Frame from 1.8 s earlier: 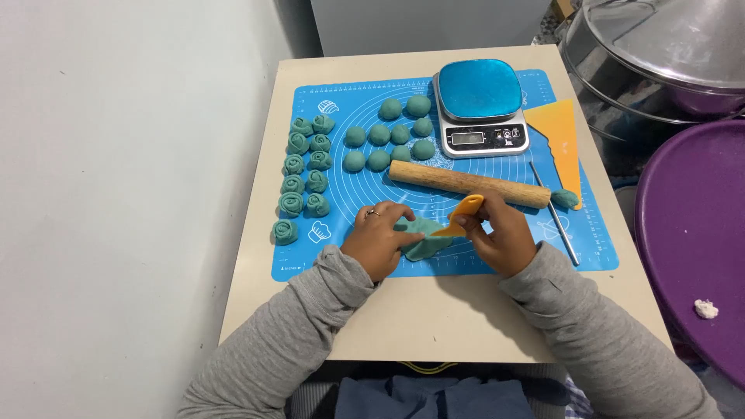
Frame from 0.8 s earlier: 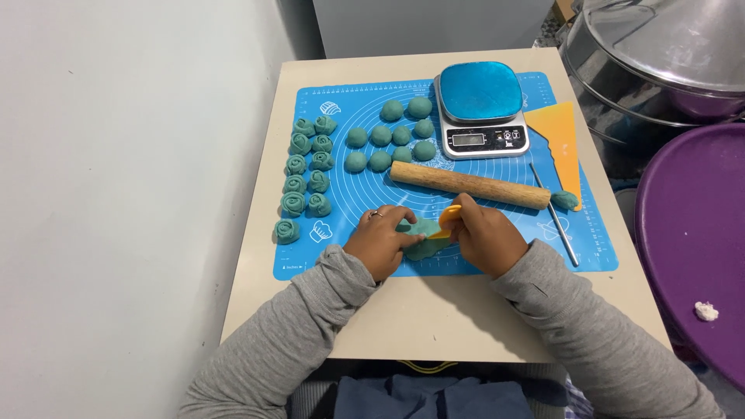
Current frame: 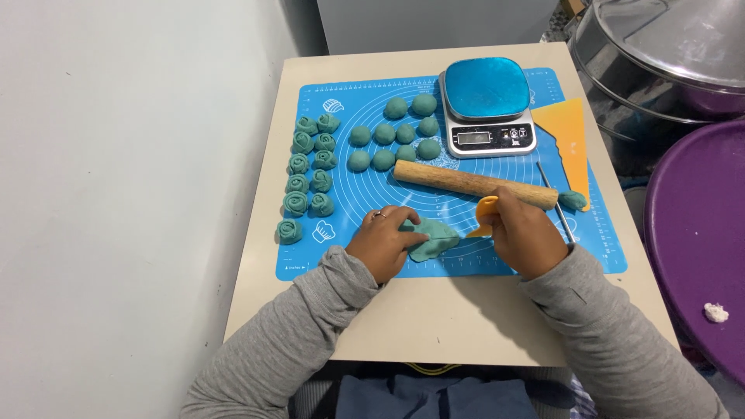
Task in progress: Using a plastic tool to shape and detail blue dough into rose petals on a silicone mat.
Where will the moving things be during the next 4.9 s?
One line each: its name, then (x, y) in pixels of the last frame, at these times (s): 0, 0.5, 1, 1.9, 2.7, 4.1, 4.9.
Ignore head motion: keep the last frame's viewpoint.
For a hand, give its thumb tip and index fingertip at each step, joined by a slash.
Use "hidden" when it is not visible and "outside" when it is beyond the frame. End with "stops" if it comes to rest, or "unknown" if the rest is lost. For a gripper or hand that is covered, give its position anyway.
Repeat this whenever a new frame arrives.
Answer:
small orange plastic scraper with handle: (484, 216) (476, 218) (457, 222) (475, 214) (451, 222) (456, 204) (443, 205)
right hand: (490, 214)/(490, 205) (480, 215)/(480, 210) (457, 223)/(459, 217) (475, 216)/(482, 213) (453, 224)/(453, 219) (456, 205)/(463, 175) (437, 209)/(444, 189)

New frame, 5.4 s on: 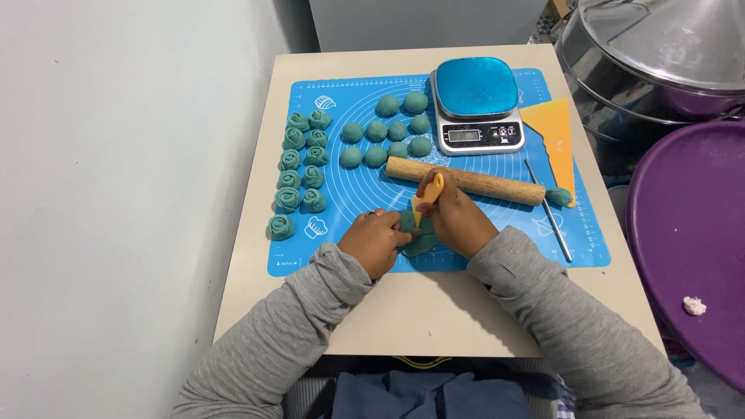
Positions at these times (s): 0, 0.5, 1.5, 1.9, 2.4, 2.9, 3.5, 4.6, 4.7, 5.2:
small orange plastic scraper with handle: (428, 196) (426, 198) (413, 214) (414, 214) (413, 213) (395, 215) (383, 217) (369, 210) (378, 203) (494, 193)
flattened blue dough piece with petal cuts: (419, 235) (415, 233) (395, 241) stops
left hand: (392, 242)/(408, 242) (393, 246)/(405, 243) (375, 221)/(361, 205) (379, 226)/(362, 211) (377, 225)/(359, 211) (365, 211)/(351, 202) (346, 193)/(341, 184) (313, 160)/(316, 156) (311, 158)/(315, 153) (376, 203)/(376, 198)
right hand: (425, 201)/(424, 186) (419, 201)/(419, 191) (417, 210)/(413, 213) (419, 211)/(415, 213) (417, 208)/(414, 210) (396, 210)/(395, 211) (388, 216)/(382, 210) (376, 207)/(374, 204) (385, 200)/(382, 197) (526, 187)/(509, 176)

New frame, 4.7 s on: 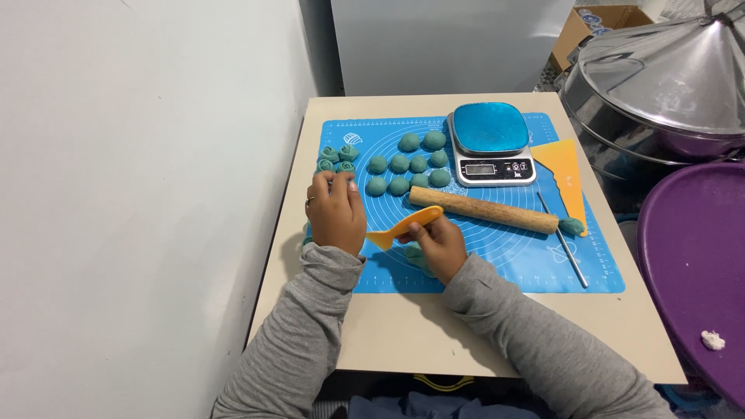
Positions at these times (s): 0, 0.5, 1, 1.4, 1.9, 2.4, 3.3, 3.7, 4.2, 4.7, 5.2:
small orange plastic scraper with handle: (404, 227) (513, 217) (528, 224) (482, 255) (470, 254) (461, 254) (483, 259) (500, 260) (510, 276) stops
flattened blue dough piece with petal cuts: (418, 256) (418, 256) (418, 256) (451, 241) (446, 245) (442, 247) (442, 250) (444, 251) (451, 247) stops
left hand: (349, 184)/(351, 180) (402, 227)/(402, 222) (406, 244)/(430, 232) (405, 250)/(439, 250) (403, 252)/(435, 255) (402, 254)/(434, 257) (408, 255)/(432, 253) (423, 272)/(422, 255) (428, 269)/(427, 262) (430, 260)/(426, 261) (432, 273)/(430, 269)
right hand: (411, 224)/(408, 222) (542, 213)/(525, 203) (576, 216)/(526, 208) (488, 253)/(477, 253) (475, 249)/(467, 251) (459, 248)/(455, 251) (487, 237)/(476, 250) (493, 275)/(480, 265) (481, 276)/(473, 269) (449, 275)/(447, 259) (453, 260)/(447, 257)

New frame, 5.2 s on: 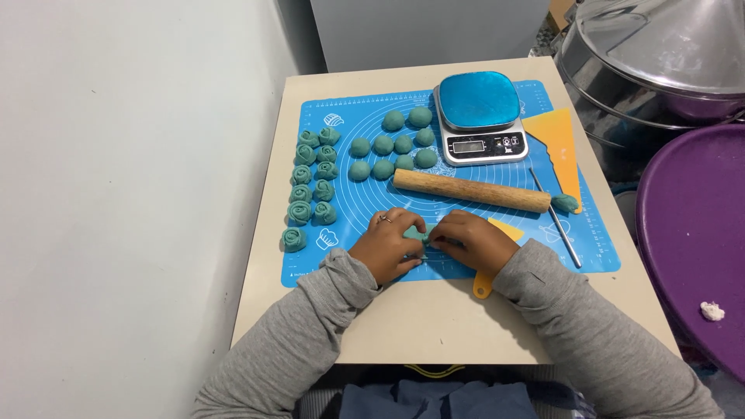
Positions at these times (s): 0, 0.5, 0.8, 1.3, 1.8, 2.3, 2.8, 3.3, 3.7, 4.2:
left hand: (417, 260)/(414, 256) (416, 240)/(422, 236) (430, 259)/(427, 240) (426, 241)/(428, 236) (423, 241)/(428, 229) (421, 238)/(427, 227) (420, 241)/(424, 223) (428, 247)/(430, 225) (426, 246)/(426, 227) (428, 246)/(434, 219)

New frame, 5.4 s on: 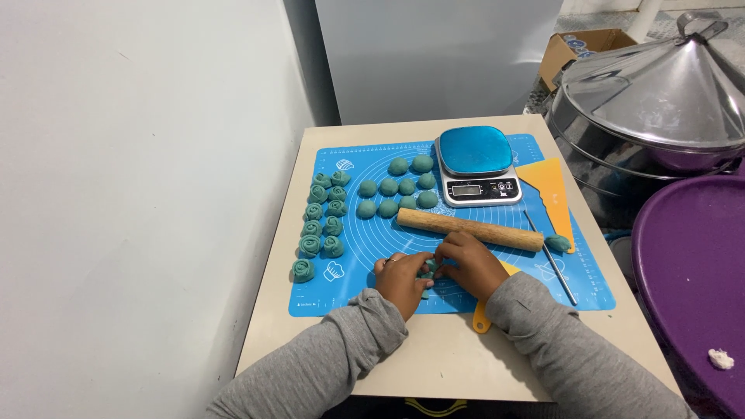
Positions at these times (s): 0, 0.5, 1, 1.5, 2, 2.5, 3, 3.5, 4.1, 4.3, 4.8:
left hand: (429, 280)/(432, 257) (422, 279)/(428, 256) (419, 276)/(425, 254) (420, 275)/(425, 258) (422, 278)/(422, 257) (424, 286)/(418, 261) (423, 288)/(415, 262) (422, 289)/(417, 260) (425, 298)/(414, 266) (421, 301)/(404, 268) (416, 295)/(405, 267)
right hand: (440, 269)/(438, 264) (438, 275)/(428, 270) (437, 278)/(424, 261) (435, 281)/(422, 266) (433, 278)/(424, 270) (433, 277)/(424, 269) (430, 282)/(423, 270) (431, 277)/(423, 270) (434, 275)/(425, 270) (432, 275)/(425, 271) (424, 286)/(420, 274)

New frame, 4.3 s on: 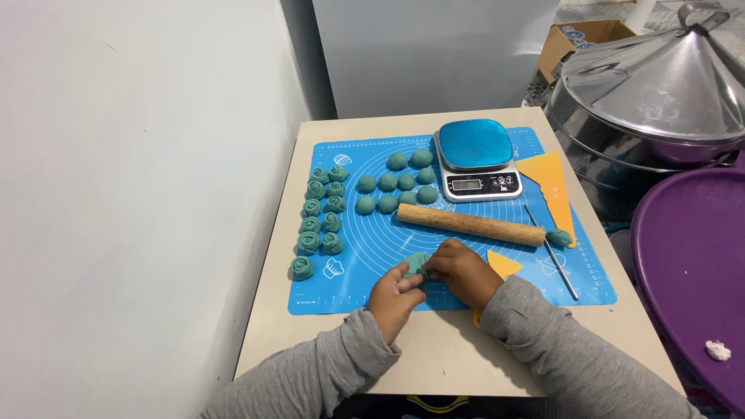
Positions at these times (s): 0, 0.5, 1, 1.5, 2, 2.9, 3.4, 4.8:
left hand: (423, 298)/(404, 264) (417, 292)/(406, 263) (410, 275)/(415, 261) (418, 276)/(420, 271) (416, 277)/(418, 272) (419, 277)/(417, 273) (418, 276)/(417, 273) (423, 281)/(416, 276)

